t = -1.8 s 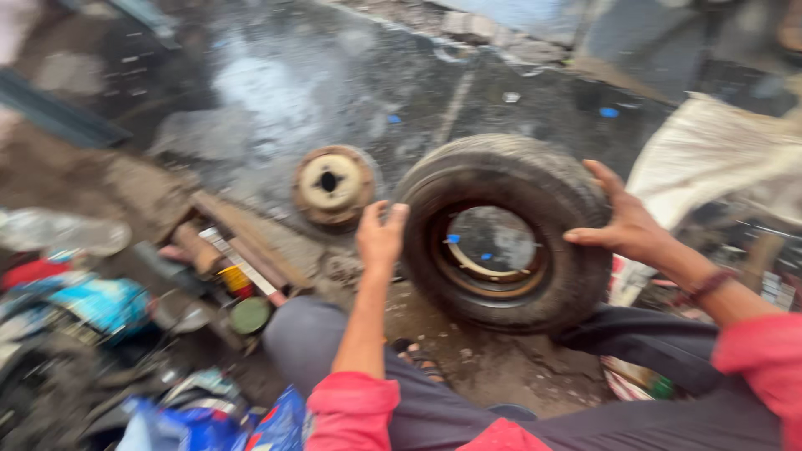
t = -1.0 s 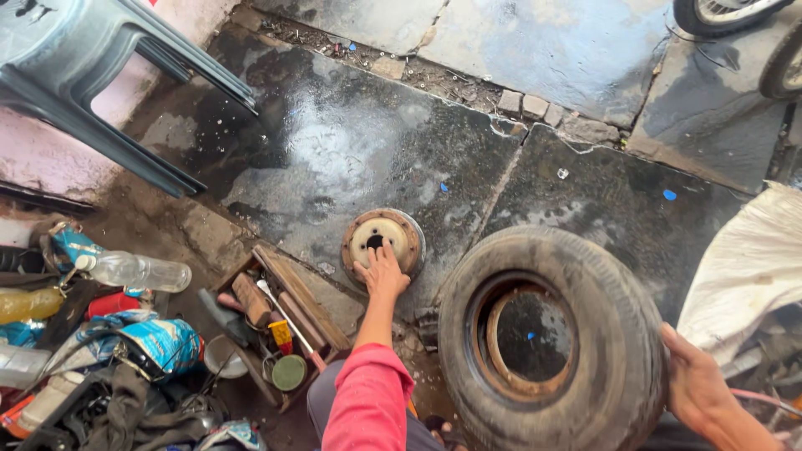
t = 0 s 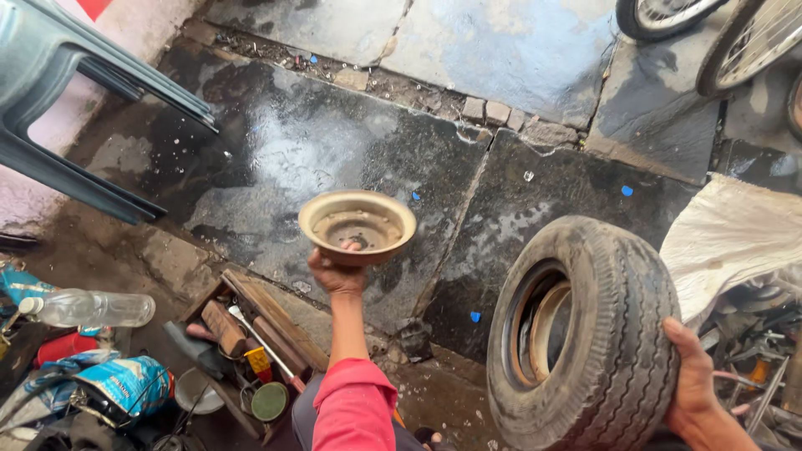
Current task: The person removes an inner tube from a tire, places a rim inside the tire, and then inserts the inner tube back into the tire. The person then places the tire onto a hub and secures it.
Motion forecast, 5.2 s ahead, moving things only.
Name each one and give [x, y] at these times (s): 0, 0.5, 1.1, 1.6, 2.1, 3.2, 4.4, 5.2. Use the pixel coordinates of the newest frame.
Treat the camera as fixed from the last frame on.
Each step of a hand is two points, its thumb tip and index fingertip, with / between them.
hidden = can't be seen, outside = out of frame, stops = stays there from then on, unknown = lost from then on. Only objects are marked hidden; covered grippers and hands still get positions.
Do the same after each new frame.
worn black tire with cream rim ring: [580, 336] [599, 341] [621, 327] [546, 298] [520, 311] [535, 289] [591, 167] [593, 145]
rusty cream wheel hub disc: [357, 227] [412, 264] [484, 284] [487, 285] stops
left hand: [322, 239]/[328, 213] [435, 282]/[406, 237] [489, 324]/[512, 272] [533, 319]/[475, 238] [455, 364]/[429, 269] [431, 267]/[416, 275] [523, 99]/[480, 133] [540, 234]/[551, 204]
right hand: [670, 323]/[627, 317] [662, 315]/[617, 310] [686, 303]/[639, 295] [637, 323]/[636, 292] [608, 238]/[567, 248] [569, 215]/[558, 242] [634, 181]/[615, 162] [625, 138]/[631, 73]

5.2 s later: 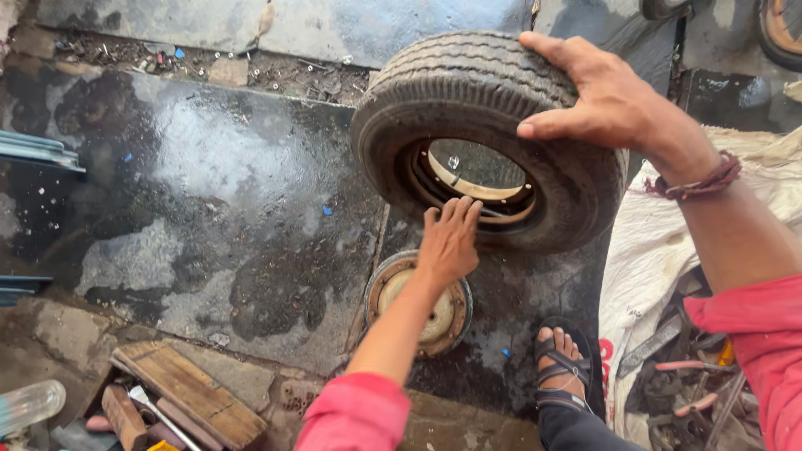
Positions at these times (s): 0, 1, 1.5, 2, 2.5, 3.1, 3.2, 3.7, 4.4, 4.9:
left hand: [466, 239]/[472, 202] [486, 247]/[500, 201] [522, 257]/[542, 195] [494, 238]/[512, 199] [482, 239]/[496, 211] [485, 244]/[494, 220] [487, 246]/[495, 223] [462, 232]/[489, 202] [514, 256]/[536, 203] [464, 198]/[433, 150]
right hand: [525, 133]/[524, 33] [553, 141]/[551, 40] [558, 144]/[552, 44] [552, 155]/[541, 54] [555, 158]/[545, 57] [554, 166]/[545, 65] [553, 168]/[543, 68] [549, 177]/[536, 76] [549, 167]/[539, 66] [502, 108]/[503, 17]

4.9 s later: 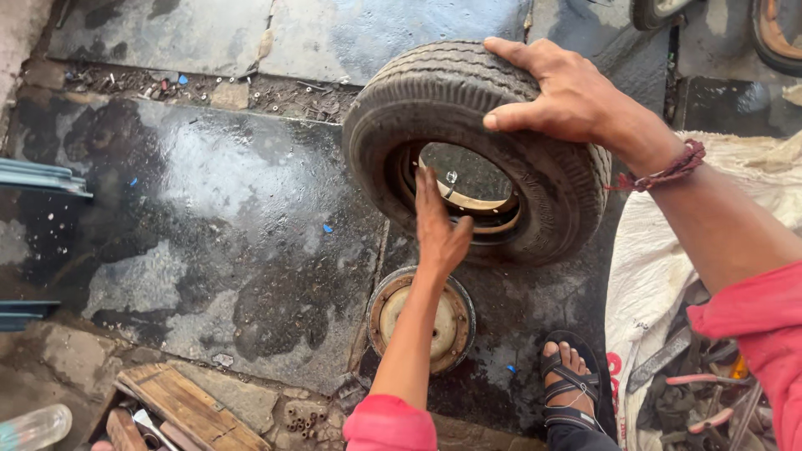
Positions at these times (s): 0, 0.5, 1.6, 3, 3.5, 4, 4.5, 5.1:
worn black tire with cream rim ring: [475, 154] [468, 154] [489, 170] [517, 141] [518, 141] [524, 156] [520, 212] [444, 328]
left hand: [462, 215]/[430, 169] [470, 196]/[412, 155] [547, 266]/[541, 207] [522, 199]/[476, 144] [512, 203]/[461, 151] [488, 274]/[487, 255] [427, 333]/[430, 308] [385, 386]/[347, 350]
right hand: [493, 129]/[492, 41] [481, 129]/[478, 45] [560, 178]/[527, 85] [598, 98]/[594, 37] [595, 103]/[592, 39] [626, 154]/[611, 75] [619, 285]/[629, 167] [514, 288]/[515, 217]

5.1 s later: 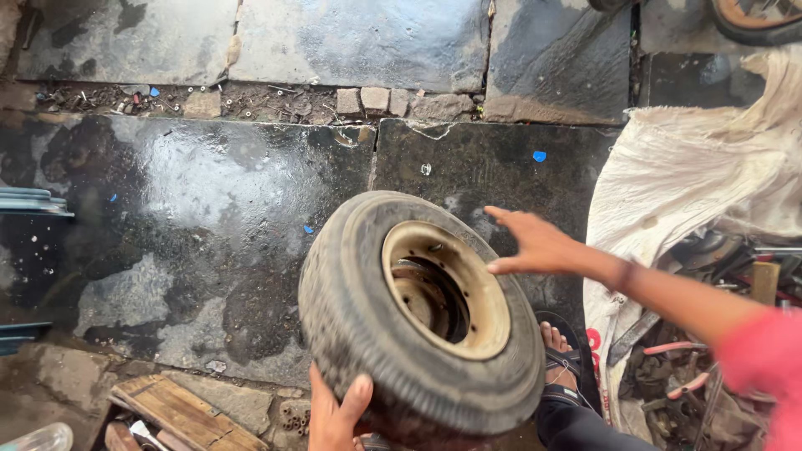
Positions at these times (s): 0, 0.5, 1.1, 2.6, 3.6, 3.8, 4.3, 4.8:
worn black tire with cream rim ring: [422, 316] [415, 329] [404, 319] [407, 324] [406, 323] stops
left hand: [366, 376]/[332, 345] [330, 400]/[323, 378] [316, 384]/[349, 367] [316, 372]/[349, 362] [313, 356]/[338, 348] [313, 356]/[336, 349] [330, 343]/[303, 339] [362, 321]/[320, 306]
right hand: [488, 272]/[486, 204] [453, 278]/[459, 207] [427, 272]/[412, 210] [440, 283]/[432, 225] [445, 296]/[444, 239] [446, 295]/[446, 239] [450, 307]/[449, 245] [451, 316]/[449, 244]

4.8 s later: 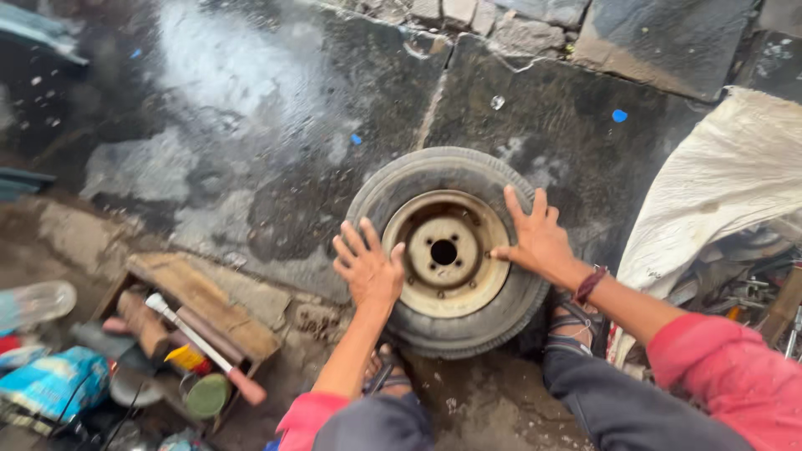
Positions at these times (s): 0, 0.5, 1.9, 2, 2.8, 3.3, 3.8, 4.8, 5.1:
small rusty nut: hidden hidden [440, 272] [465, 268] [484, 242] [478, 242] [438, 209] hidden hidden
left hand: [399, 243]/[360, 219] [317, 285]/[304, 274] [432, 278]/[434, 272] [461, 268]/[461, 268] [483, 248]/[481, 245] [479, 255]/[479, 254] [443, 208]/[441, 207] [300, 295]/[293, 296] [310, 280]/[306, 284]
right hand: [491, 256]/[509, 184] [491, 251]/[508, 176] [491, 248]/[518, 175] stops

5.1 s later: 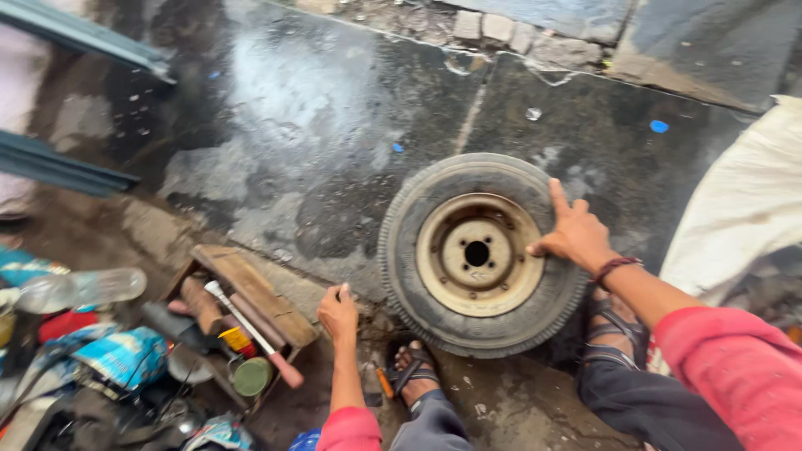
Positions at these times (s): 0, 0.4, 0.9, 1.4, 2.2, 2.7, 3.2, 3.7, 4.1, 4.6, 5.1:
small rusty nut: [342, 287] [517, 264] [524, 255] [519, 257] [520, 255] stops
left hand: [350, 278]/[347, 282] [515, 272]/[517, 265] [518, 266]/[523, 249] [516, 267]/[521, 240] [520, 265]/[522, 242] [514, 265]/[524, 241] stops

